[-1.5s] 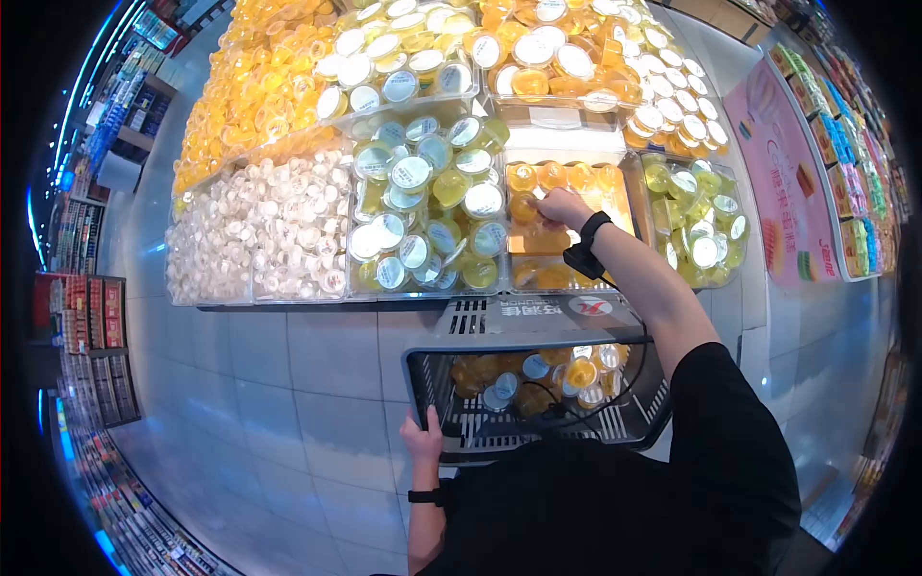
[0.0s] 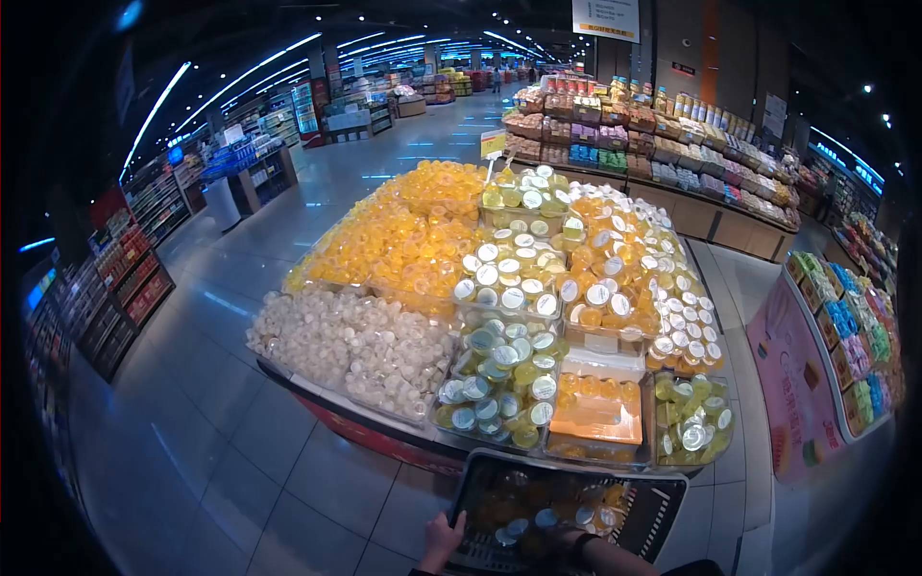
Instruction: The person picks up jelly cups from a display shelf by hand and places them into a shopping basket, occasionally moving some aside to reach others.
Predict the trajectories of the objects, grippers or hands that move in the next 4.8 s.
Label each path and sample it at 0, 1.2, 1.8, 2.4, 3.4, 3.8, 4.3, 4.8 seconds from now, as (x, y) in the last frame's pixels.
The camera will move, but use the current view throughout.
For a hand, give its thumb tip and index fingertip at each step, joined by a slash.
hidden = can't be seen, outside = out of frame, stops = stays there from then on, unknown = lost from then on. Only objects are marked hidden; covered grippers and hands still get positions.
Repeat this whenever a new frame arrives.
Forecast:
gray shopping basket: (569, 518) (555, 523) (556, 522) (558, 520) (552, 519) (553, 507) (547, 525) (549, 522)
yellow-green jelly cup: hidden (548, 517) (531, 534) stops
orange jelly cup: hidden hidden hidden (553, 521) (595, 431) (595, 404) stops
right hand: (541, 546)/(537, 530) (553, 512)/(546, 503) (528, 529)/(528, 516) (544, 534)/(553, 509) (599, 445)/(603, 418) (593, 409)/(599, 397) (594, 406)/(600, 404) (594, 401)/(598, 404)

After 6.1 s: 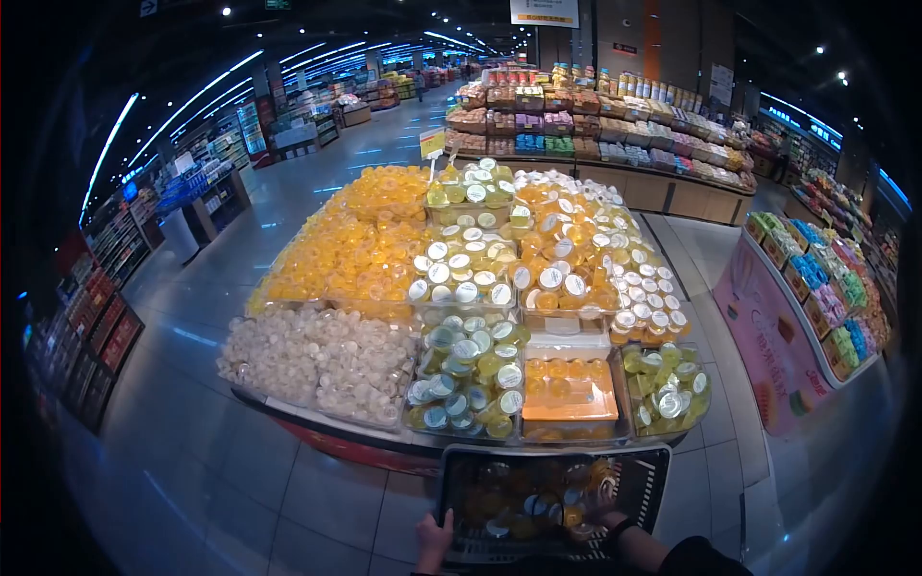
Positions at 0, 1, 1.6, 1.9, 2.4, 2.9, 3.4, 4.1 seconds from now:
orange jelly cup: hidden (586, 450) (583, 390) stops
orange jelly cup: hidden hidden hidden hidden hidden hidden (593, 481) (614, 432)
right hand: (579, 517)/(586, 491) (589, 468)/(580, 435) (579, 382)/(588, 388) (583, 381)/(590, 394) (593, 386)/(599, 393) (590, 483)/(586, 465) (581, 479)/(587, 474) (622, 442)/(611, 422)

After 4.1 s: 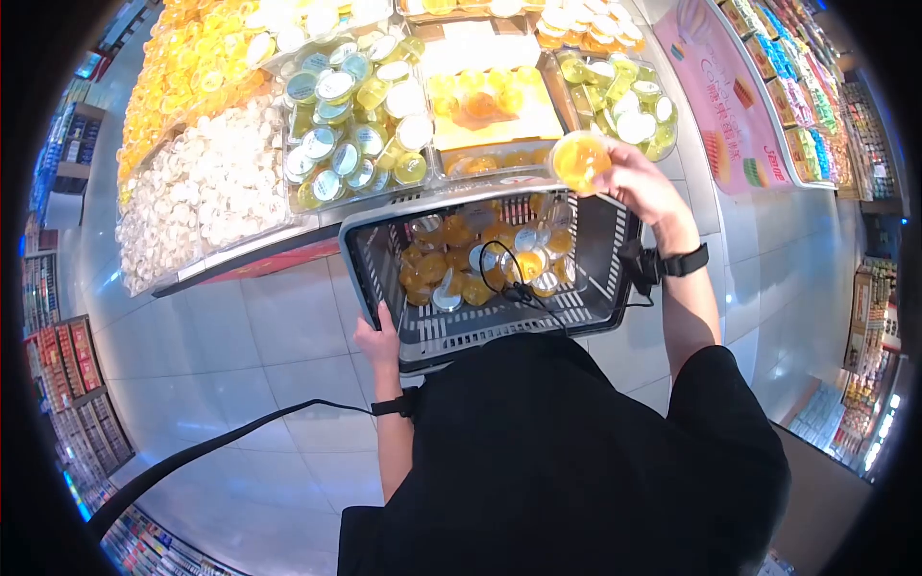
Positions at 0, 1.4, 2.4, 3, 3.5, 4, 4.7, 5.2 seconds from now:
orange jelly cup: (579, 160) (536, 90) (536, 98) stops
orange jelly cup: hidden hidden (526, 219) (512, 244) (468, 123) (446, 132) stops
right hand: (594, 177)/(569, 144) (536, 94)/(535, 79) (508, 211)/(529, 204) (524, 267)/(508, 224) (470, 135)/(464, 102) (450, 145)/(454, 116) (547, 259)/(535, 252) (563, 216)/(559, 204)

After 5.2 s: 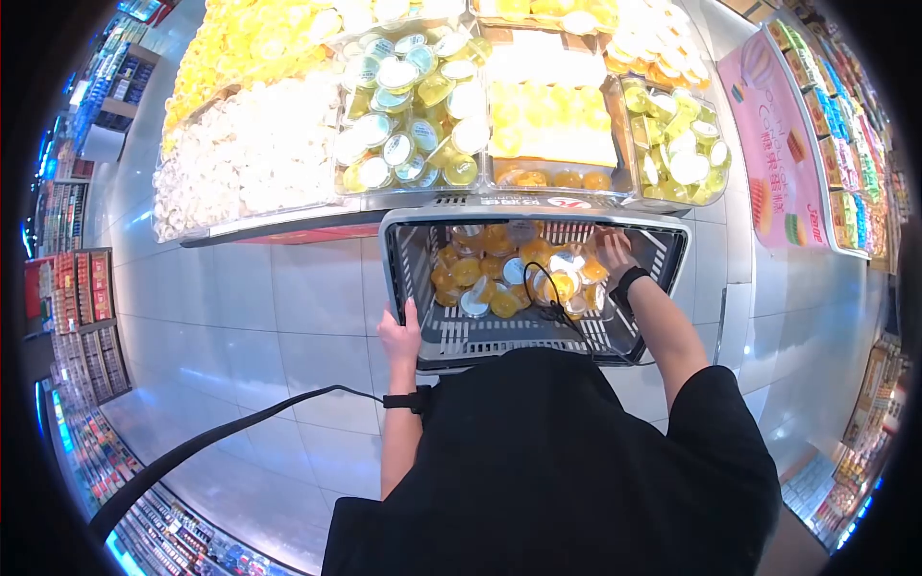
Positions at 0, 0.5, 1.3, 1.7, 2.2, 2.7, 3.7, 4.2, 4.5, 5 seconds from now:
orange jelly cup: (604, 248) (561, 284) (539, 141) stops
orange jelly cup: hidden hidden hidden hidden hidden hidden (557, 270) (604, 129) (574, 143) (576, 143)
right hand: (603, 244)/(601, 231) (568, 284)/(560, 260) (548, 159)/(539, 130) (540, 162)/(538, 123) (590, 120)/(597, 116) (550, 267)/(555, 240) (549, 278)/(563, 251) (598, 148)/(606, 113) (581, 156)/(573, 126) (572, 116)/(574, 95)

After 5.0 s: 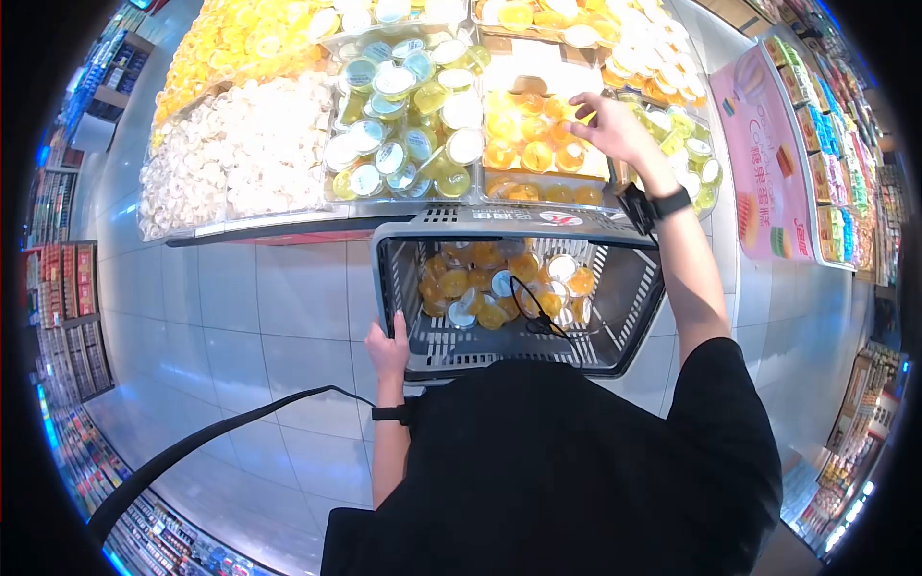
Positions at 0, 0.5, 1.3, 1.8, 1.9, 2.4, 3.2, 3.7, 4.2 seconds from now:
orange jelly cup: hidden hidden (496, 271) (499, 306) (525, 315) (651, 151) (601, 156) stops
right hand: (570, 133)/(574, 111) (518, 279)/(531, 252) (481, 276)/(489, 256) (498, 280)/(475, 277) (540, 274)/(499, 280) (681, 118)/(637, 114) (600, 166)/(595, 141) (594, 138)/(595, 119) (593, 169)/(600, 170)

